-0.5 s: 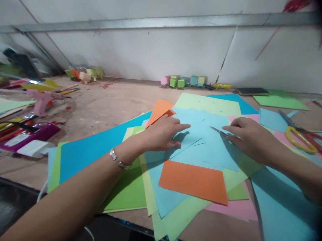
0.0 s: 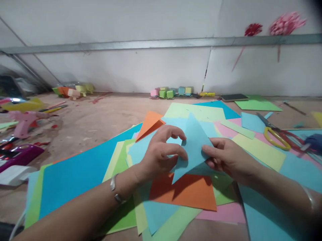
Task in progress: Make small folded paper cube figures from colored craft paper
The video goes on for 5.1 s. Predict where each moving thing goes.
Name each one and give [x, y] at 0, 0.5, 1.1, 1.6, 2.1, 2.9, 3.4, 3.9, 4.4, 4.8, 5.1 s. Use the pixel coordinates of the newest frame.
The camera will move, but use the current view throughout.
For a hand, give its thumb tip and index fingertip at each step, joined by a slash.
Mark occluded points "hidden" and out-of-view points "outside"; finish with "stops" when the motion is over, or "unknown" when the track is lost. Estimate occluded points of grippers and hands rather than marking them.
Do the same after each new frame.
light blue folded paper triangle: [192, 145] [199, 126] [151, 109] [154, 109] [149, 104] [150, 104] [151, 107] [150, 107] [179, 116] [189, 127] [194, 135]
orange paper rectangle: [184, 191] [184, 191] [184, 191] [184, 191] [184, 191] [236, 149] [255, 134] stops
light blue rectangular paper offcut: [188, 163] [188, 163] [188, 165] [207, 127] [254, 122] stops
long light blue paper strip: hidden hidden hidden hidden hidden hidden [174, 136] [182, 121] [243, 118] [276, 120] [276, 120]
left hand: [183, 149]/[187, 159] [179, 142]/[179, 143] [135, 115]/[138, 112] [136, 116]/[141, 112] [136, 118]/[136, 111] [138, 118]/[137, 112] [141, 120]/[140, 115] [142, 121]/[141, 115] [162, 123]/[163, 120] [172, 132]/[172, 129] [185, 151]/[182, 136]
right hand: [199, 144]/[203, 156] [205, 132]/[207, 143] [192, 148]/[191, 154] [222, 122]/[225, 131] [213, 178]/[214, 184] unknown

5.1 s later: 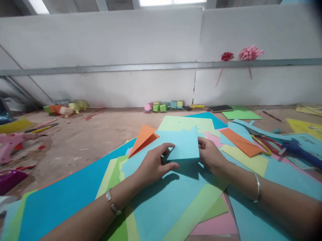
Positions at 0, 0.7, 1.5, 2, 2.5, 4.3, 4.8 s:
light blue folded paper triangle: [185, 147] [186, 151] [190, 163] [180, 145] [169, 176] [171, 170] [173, 167]
scissors with yellow and red handles: [263, 142] [263, 142] [263, 142] [263, 142] [263, 142] [263, 142] [264, 133]
left hand: [178, 164]/[175, 149] [177, 157]/[171, 162] [180, 172]/[173, 172] [177, 156]/[168, 159] [173, 149]/[158, 158] [176, 155]/[169, 161] unknown
right hand: [186, 151]/[184, 143] [190, 145]/[191, 144] [195, 137]/[196, 139] [187, 146]/[191, 149] [187, 177]/[190, 176] [289, 149]/[292, 148] [256, 132]/[262, 132]

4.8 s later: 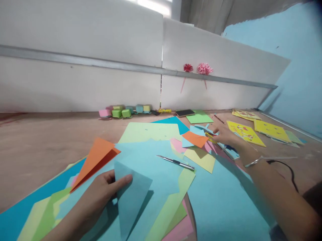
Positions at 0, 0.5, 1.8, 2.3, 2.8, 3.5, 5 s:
light blue folded paper triangle: [132, 193] [134, 190] [134, 155] [135, 157] stops
scissors with yellow and red handles: [211, 137] [214, 142] [164, 155] stops
right hand: [207, 136]/[211, 136] [202, 144]/[199, 147] [160, 163]/[156, 152] [162, 162]/[157, 149] [161, 162]/[158, 149] [161, 161]/[158, 149] [169, 156]/[158, 146]

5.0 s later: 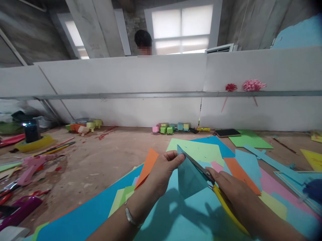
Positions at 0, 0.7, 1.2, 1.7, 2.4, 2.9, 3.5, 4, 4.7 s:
light blue folded paper triangle: [189, 177] [189, 179] [189, 181] [191, 181] [193, 183] [193, 186] [194, 187] [195, 191] [196, 191]
scissors with yellow and red handles: [211, 182] [210, 182] [211, 183] [210, 182] [211, 182] [211, 183] [210, 180] [210, 182] [222, 171]
left hand: [188, 155]/[185, 162] [189, 156]/[185, 160] [188, 156]/[184, 161] [189, 157]/[186, 161] [191, 160]/[188, 163] [191, 160]/[186, 165] [193, 163]/[191, 165] [197, 165]/[194, 167] [198, 164]/[190, 171]
right hand: [218, 184]/[205, 169] [218, 185]/[207, 171] [217, 185]/[207, 174] [219, 184]/[205, 169] [215, 183]/[205, 171] [213, 182]/[206, 174] [212, 185]/[200, 171] [212, 183]/[203, 175] [212, 172]/[209, 166]

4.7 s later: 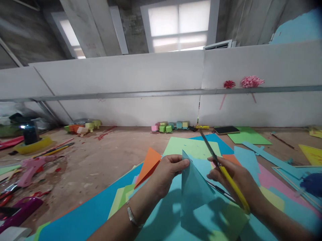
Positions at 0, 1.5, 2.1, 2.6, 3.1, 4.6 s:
light blue folded paper triangle: [194, 187] [198, 171] [186, 158] [192, 194] stops
orange folded paper triangle: [149, 165] [149, 165] [149, 165] [149, 165] [154, 161] [213, 169]
scissors with yellow and red handles: [220, 167] [231, 157] [248, 148] [261, 142] [257, 144] [233, 153]
left hand: [195, 161]/[188, 168] [201, 173]/[196, 173] [185, 156]/[181, 155] [173, 158]/[170, 156] [154, 164]/[150, 152] [222, 201]/[213, 203]
right hand: [210, 169]/[208, 163] [216, 157]/[220, 152] unknown

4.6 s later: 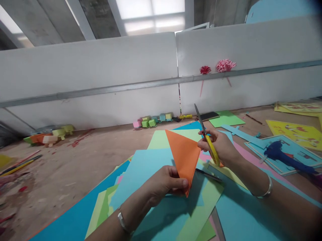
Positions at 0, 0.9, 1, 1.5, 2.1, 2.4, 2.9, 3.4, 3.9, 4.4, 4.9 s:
orange folded paper triangle: [185, 156] [93, 135] [95, 136] [104, 139] [102, 139] [107, 140] [105, 137] [108, 136] [110, 137] [111, 137] [99, 137]
scissors with yellow and red handles: [207, 137] [190, 164] [187, 167] [185, 170] [185, 170] [186, 169] [186, 167] [185, 170] stops
left hand: [194, 182]/[189, 185] [153, 141]/[145, 141] [153, 141]/[146, 141] [157, 146]/[150, 145] stops
right hand: [196, 146]/[199, 135] [186, 171]/[179, 162] [186, 174]/[178, 156] [178, 175]/[176, 160] [176, 175]/[177, 159] [177, 176]/[178, 159] [180, 174]/[178, 159] [187, 172]/[175, 155] [187, 171]/[176, 159] [187, 169]/[180, 158] [190, 169]/[179, 154]

